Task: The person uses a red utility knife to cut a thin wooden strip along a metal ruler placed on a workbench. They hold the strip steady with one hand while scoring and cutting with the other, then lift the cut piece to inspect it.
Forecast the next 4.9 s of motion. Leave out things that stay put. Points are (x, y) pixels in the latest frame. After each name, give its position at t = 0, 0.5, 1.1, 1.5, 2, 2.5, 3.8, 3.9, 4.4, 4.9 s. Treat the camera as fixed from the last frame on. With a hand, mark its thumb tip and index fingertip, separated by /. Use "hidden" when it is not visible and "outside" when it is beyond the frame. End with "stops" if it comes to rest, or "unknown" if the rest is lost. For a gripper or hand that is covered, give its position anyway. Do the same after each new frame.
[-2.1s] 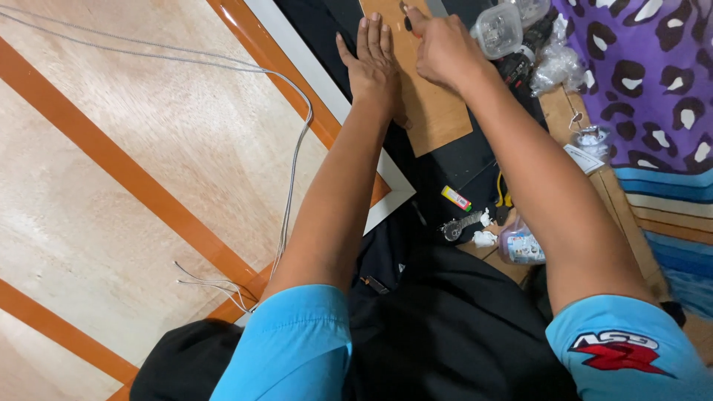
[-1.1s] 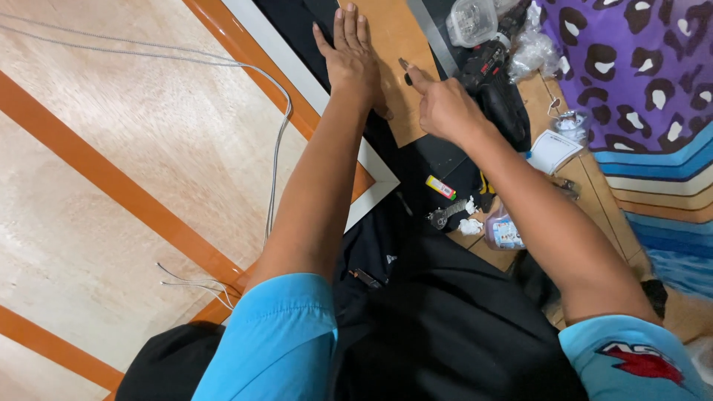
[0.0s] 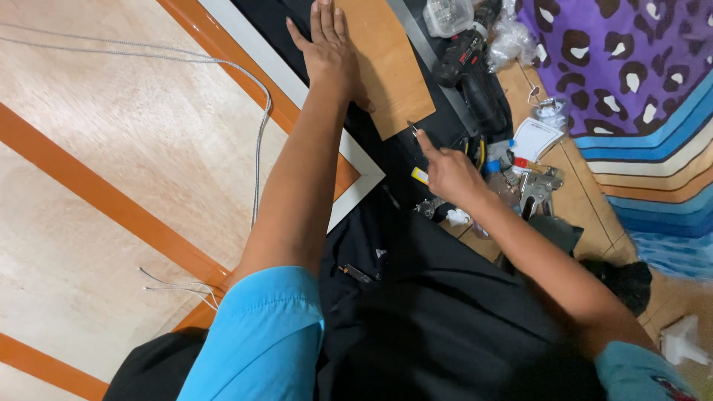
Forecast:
thin wooden strip: (377, 42) (379, 39) (385, 56) (371, 34) (364, 53) (346, 81) (342, 236) (327, 264) (277, 164) (391, 56)
red utility knife: (420, 138) (424, 142) (453, 156) (443, 96) (464, 78) (456, 60) (599, 43) (557, 76) (533, 128) (479, 63)
metal ruler: (423, 47) (423, 47) (423, 47) (423, 47) (423, 47) (420, 35) (550, 110) (556, 100) (525, 71) (510, 73)
left hand: (371, 109)/(340, 7) (372, 109)/(339, 6) (373, 106)/(341, 14) (394, 97)/(350, 80) (377, 106)/(373, 91) (354, 154)/(345, 122) (153, 305)/(188, 285) (129, 309)/(154, 296) (141, 178)/(168, 140) (330, 32)/outside
right hand: (433, 163)/(420, 128) (431, 170)/(423, 136) (448, 166)/(452, 135) (436, 105)/(438, 109) (451, 88)/(450, 90) (429, 71)/(448, 76) (507, 64)/(584, 38) (499, 106)/(531, 95) (488, 148)/(524, 146) (441, 76)/(463, 77)

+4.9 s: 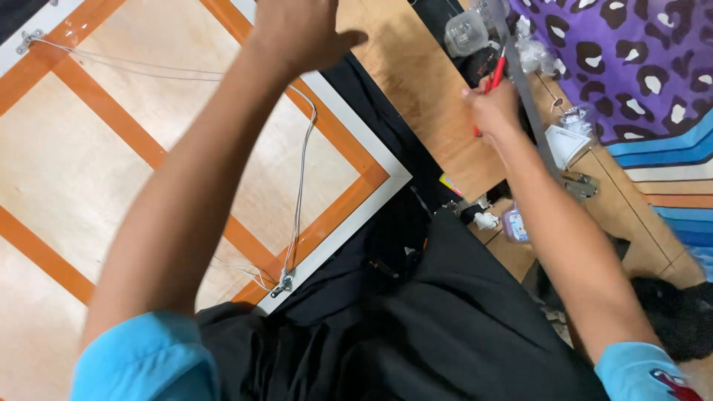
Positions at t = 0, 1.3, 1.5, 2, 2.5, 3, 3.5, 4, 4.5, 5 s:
thin wooden strip: (414, 72) (399, 77) (398, 77) (402, 80) (403, 82) (402, 82) (397, 79) stops
red utility knife: (496, 78) (382, 19) (382, 20) (382, 24) (381, 28) (383, 34) (385, 36) (391, 44) (394, 51) (402, 63)
metal ruler: (520, 80) (517, 60) stops
left hand: (363, 52)/outside (385, 90)/(350, 25) (385, 90)/(351, 25) (385, 88)/(350, 24) (391, 86)/(350, 24) (386, 86)/(350, 25) (391, 86)/(350, 24) (391, 85)/(352, 25) (385, 84)/(353, 26) (392, 85)/(353, 25)
right hand: (462, 91)/(481, 91) (377, 19)/(381, 20) (377, 18)/(376, 17) (401, 38)/(401, 42) (391, 32)/(392, 33) (398, 43)/(383, 28) (401, 51)/(386, 28) (408, 61)/(391, 39) (410, 66)/(397, 39) (418, 76)/(404, 52)

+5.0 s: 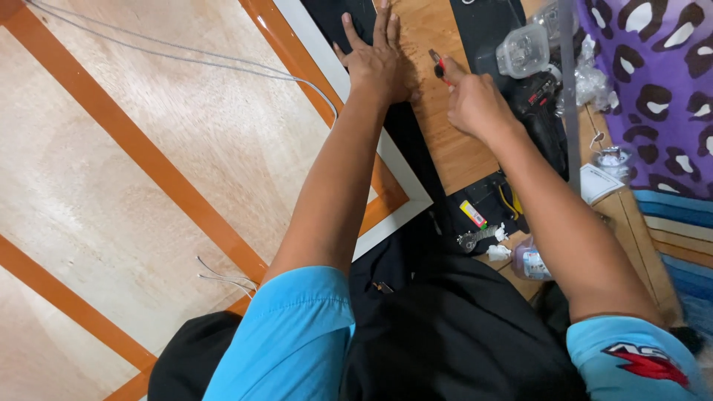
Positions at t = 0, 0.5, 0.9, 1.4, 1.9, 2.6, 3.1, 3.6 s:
thin wooden strip: (432, 84) (435, 84) (435, 84) (437, 79) (439, 82) (442, 72) stops
red utility knife: (441, 70) (445, 80) (446, 88) (452, 101) (453, 107) (454, 89) (456, 92) (456, 102)
left hand: (424, 94)/(391, 12) (423, 96)/(392, 14) (422, 94)/(392, 11) (420, 93)/(392, 10) (421, 104)/(412, 42) (438, 120)/(422, 63) (431, 122)/(421, 65) (437, 128)/(421, 65)
right hand: (458, 90)/(445, 56) (464, 103)/(447, 67) (465, 107)/(451, 74) (470, 128)/(457, 94) (462, 125)/(455, 93) (470, 108)/(466, 98) (462, 103)/(457, 87) (468, 116)/(449, 84)

